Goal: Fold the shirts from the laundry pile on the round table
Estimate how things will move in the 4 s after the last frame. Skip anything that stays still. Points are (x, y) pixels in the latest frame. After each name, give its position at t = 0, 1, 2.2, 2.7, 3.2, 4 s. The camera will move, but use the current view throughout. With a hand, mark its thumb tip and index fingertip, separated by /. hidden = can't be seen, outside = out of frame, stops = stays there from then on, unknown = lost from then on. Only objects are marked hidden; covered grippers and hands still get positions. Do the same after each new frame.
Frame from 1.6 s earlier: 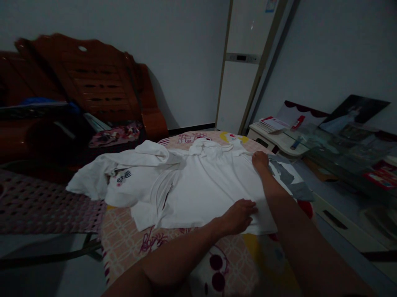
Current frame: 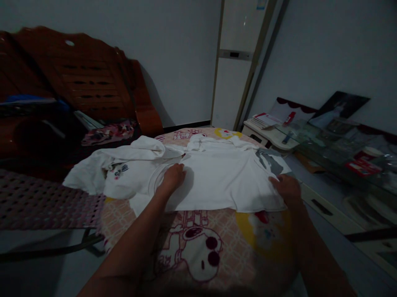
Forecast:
left hand: (184, 172)/(184, 168) (175, 180)/(175, 180) (194, 153)/(192, 143) (201, 160)/(204, 157) (182, 149)/(184, 149) (182, 168)/(183, 171)

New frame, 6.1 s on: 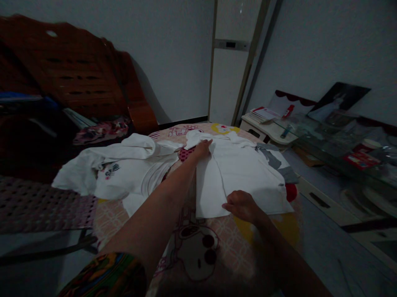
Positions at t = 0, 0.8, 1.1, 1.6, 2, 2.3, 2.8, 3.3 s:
left hand: (207, 153)/(211, 142) (209, 147)/(211, 144) (214, 162)/(213, 154) (220, 171)/(220, 161) (231, 187)/(233, 175) (232, 188)/(236, 177) (249, 198)/(255, 185) (250, 188)/(253, 176)
right hand: (224, 205)/(231, 209) (223, 206)/(234, 212) (224, 206)/(234, 210) (235, 186)/(239, 194) (277, 179)/(277, 179) (283, 187)/(282, 188) (287, 186)/(287, 188) (272, 187)/(269, 186)

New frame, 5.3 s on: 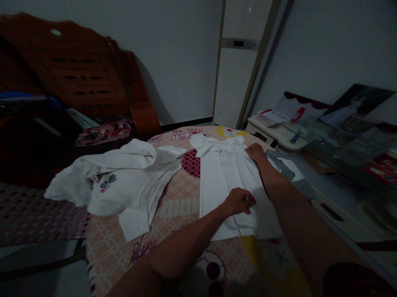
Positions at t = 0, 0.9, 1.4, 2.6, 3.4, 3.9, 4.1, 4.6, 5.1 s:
left hand: (252, 205)/(256, 205) (235, 225)/(233, 217) (238, 233)/(230, 227) (237, 237)/(237, 231) (205, 200)/(197, 201) (215, 209)/(213, 190) (210, 212)/(213, 202) (220, 209)/(222, 208) (254, 227)/(252, 225)
right hand: (247, 150)/(247, 151) (237, 153)/(234, 153) unknown

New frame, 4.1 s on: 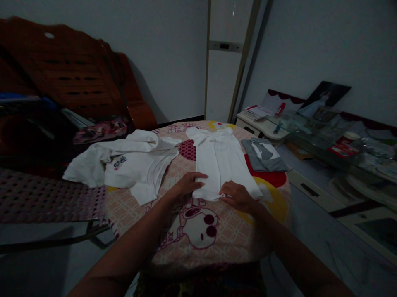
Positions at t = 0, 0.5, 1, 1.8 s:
left hand: (204, 185)/(207, 179) (212, 181)/(214, 182) (239, 193)/(238, 194) (234, 198)/(235, 192)
right hand: (221, 197)/(220, 197) (252, 172)/(250, 174) (254, 177)/(259, 185) (256, 184)/(254, 182)

